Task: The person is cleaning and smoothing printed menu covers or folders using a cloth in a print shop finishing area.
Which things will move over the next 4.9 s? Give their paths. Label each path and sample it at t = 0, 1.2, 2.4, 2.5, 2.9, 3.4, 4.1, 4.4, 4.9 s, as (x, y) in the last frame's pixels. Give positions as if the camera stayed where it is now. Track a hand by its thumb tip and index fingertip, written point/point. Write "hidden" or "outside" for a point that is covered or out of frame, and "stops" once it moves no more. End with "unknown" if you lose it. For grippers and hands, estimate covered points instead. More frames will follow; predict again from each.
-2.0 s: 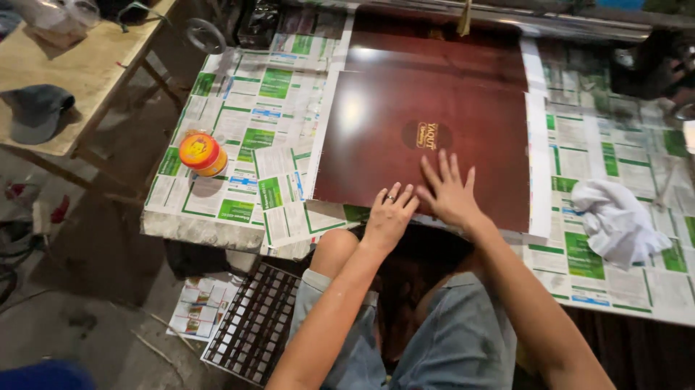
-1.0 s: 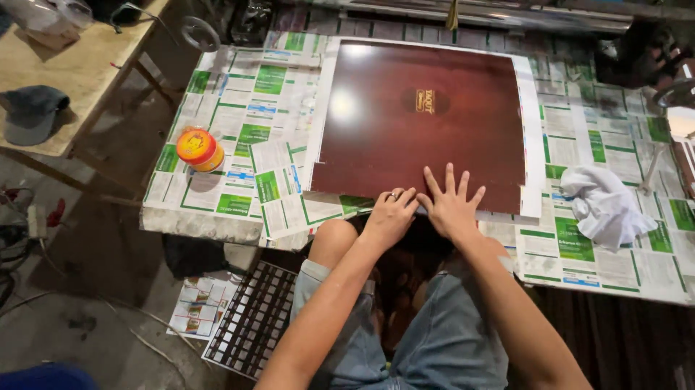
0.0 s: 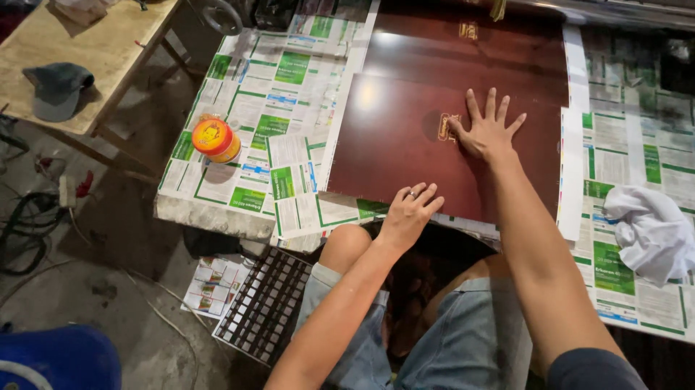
white cloth: (652, 232) (652, 232) (652, 232) (652, 232) (669, 233) (645, 259) (476, 336) (492, 269) (468, 271)
glossy maroon printed sheet: (447, 143) (457, 110) (468, 31) (469, 34) (469, 34) hidden hidden hidden hidden
left hand: (427, 211)/(439, 197) (433, 223)/(446, 208) (433, 214)/(442, 206) (434, 213)/(442, 203) (436, 215)/(445, 196) (518, 215)/(517, 209) (508, 169)/(506, 152) (496, 165)/(502, 152) (474, 172)/(473, 169)
right hand: (448, 122)/(470, 92) (449, 200)/(457, 172) (444, 120)/(471, 89) (442, 145)/(465, 113) (581, 213)/(610, 190) outside (511, 333)/(509, 317) (532, 285)/(537, 268) (495, 327)/(478, 301)

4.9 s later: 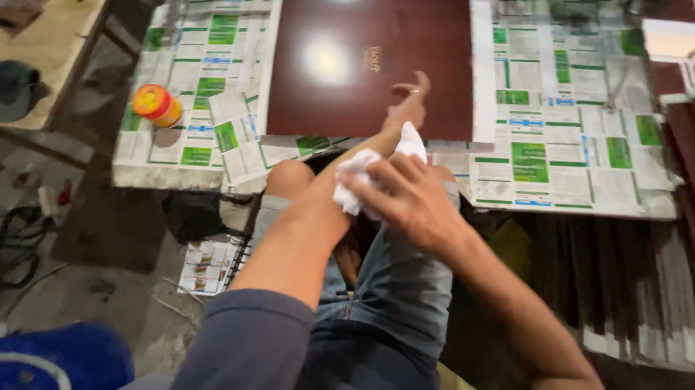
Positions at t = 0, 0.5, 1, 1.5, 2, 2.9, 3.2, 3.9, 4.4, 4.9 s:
white cloth: (367, 173) (569, 146) (563, 150) stops
glossy maroon printed sheet: (371, 61) (371, 61) (362, 66) (363, 32) outside outside outside hidden hidden hidden
glossy maroon printed sheet: hidden hidden (336, 119) (336, 119) (336, 119) (343, 53) (354, 57) (360, 15) outside outside
left hand: (391, 107)/(390, 104) (342, 155)/(344, 114) (344, 135)/(342, 113) (353, 152)/(359, 142) (355, 151)/(354, 128) (350, 137)/(356, 116) (361, 159)/(367, 146) (359, 153)/(358, 133) (353, 144)/(354, 130) (351, 144)/(357, 129)
right hand: (371, 198)/(344, 173) (486, 155)/(500, 123) (397, 132)/(386, 116) (371, 114)/(384, 79) (372, 71)/(389, 41) (395, 124)/(380, 100) (378, 140)/(379, 116) (371, 98)/(380, 68) (369, 71)/(379, 44) (368, 109)/(379, 75)

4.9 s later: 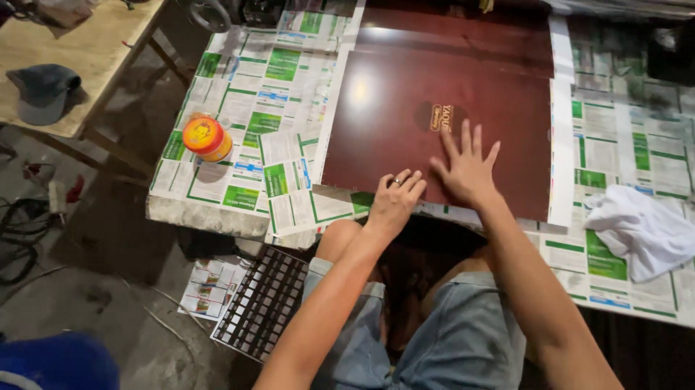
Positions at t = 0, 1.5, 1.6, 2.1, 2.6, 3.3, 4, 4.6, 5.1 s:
glossy maroon printed sheet: (440, 130) (448, 71) (446, 66) (445, 42) (458, 21) (458, 21) hidden hidden hidden
glossy maroon printed sheet: hidden (439, 126) (439, 126) (439, 126) (439, 126) (439, 126) (439, 126) (439, 126) (452, 103)
right hand: (433, 160)/(449, 125) (436, 147)/(452, 115) (435, 142)/(451, 110) (429, 115)/(452, 83) (426, 173)/(447, 134) (429, 188)/(440, 152) (425, 192)/(440, 153) (425, 207)/(442, 157) (462, 174)/(456, 152)

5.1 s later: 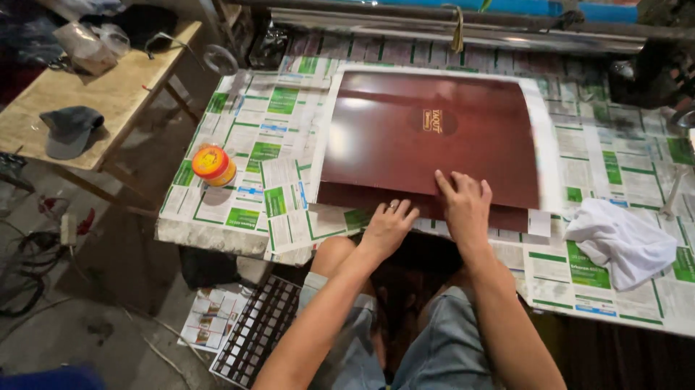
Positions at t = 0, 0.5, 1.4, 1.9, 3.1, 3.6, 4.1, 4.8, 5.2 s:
glossy maroon printed sheet: (432, 130) (428, 92) (435, 60) (435, 60) hidden hidden hidden hidden hidden
glossy maroon printed sheet: (375, 198) (375, 198) (375, 198) (430, 132) (425, 88) (426, 74) (429, 64) hidden hidden
glossy maroon printed sheet: hidden hidden hidden (414, 154) (414, 154) (414, 154) (414, 154) (433, 137) (429, 123)
right hand: (444, 192)/(438, 172) (421, 167)/(435, 141) (416, 207)/(426, 175) (442, 192)/(439, 178) (416, 154)/(435, 126) (413, 142)/(436, 115) (421, 208)/(425, 182) (433, 208)/(433, 185) (422, 195)/(431, 167)

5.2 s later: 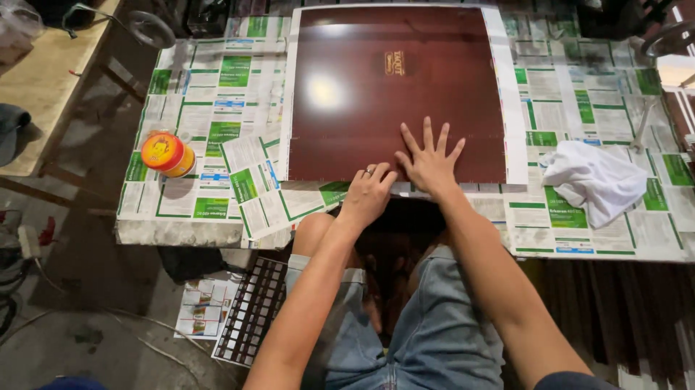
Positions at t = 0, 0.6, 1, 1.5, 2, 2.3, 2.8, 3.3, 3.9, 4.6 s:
glossy maroon printed sheet: (395, 76) (400, 42) (396, 35) (395, 23) (397, 13) (397, 13) hidden hidden hidden hidden
glossy maroon printed sheet: (375, 159) (375, 159) (375, 159) (375, 159) (370, 111) (380, 101) (391, 82) (391, 48) (393, 38) (395, 20)
left hand: (386, 189)/(393, 174) (388, 188)/(392, 162) (388, 188)/(390, 162) (386, 185)/(389, 161) (385, 178)/(388, 159) (397, 190)/(401, 176) (387, 189)/(392, 173) (384, 186)/(390, 170) (386, 183)/(389, 173) (383, 179)/(388, 163)
right hand: (398, 156)/(405, 125) (400, 120)/(411, 90) (397, 113)/(410, 84) (394, 98)/(411, 68) (403, 187)/(399, 153) (421, 162)/(411, 147) (402, 171)/(408, 141) (396, 131)/(410, 99) (394, 114)/(410, 83) (398, 176)/(400, 140)

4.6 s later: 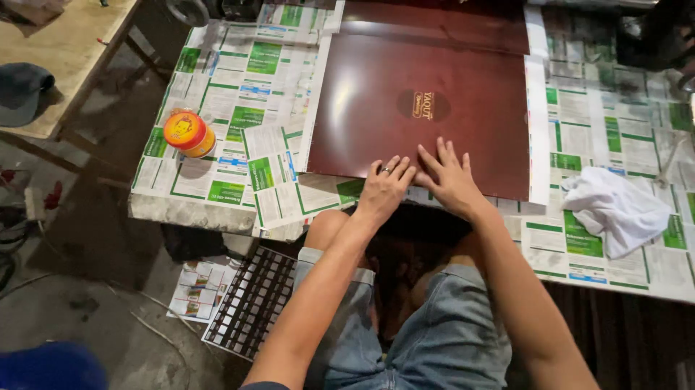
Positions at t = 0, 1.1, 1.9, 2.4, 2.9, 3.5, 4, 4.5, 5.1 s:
glossy maroon printed sheet: (421, 112) (438, 67) (434, 35) (438, 14) (438, 14) hidden hidden hidden hidden
glossy maroon printed sheet: hidden (421, 144) (421, 144) (421, 144) (433, 96) (435, 84) (437, 52) (437, 43) (442, 21)
right hand: (420, 180)/(425, 144) (426, 146)/(439, 116) (421, 112)/(439, 83) (420, 132)/(439, 100) (455, 163)/(444, 137) (426, 175)/(435, 144) (423, 136)/(439, 104) (422, 123)/(440, 93) (420, 132)/(438, 100)

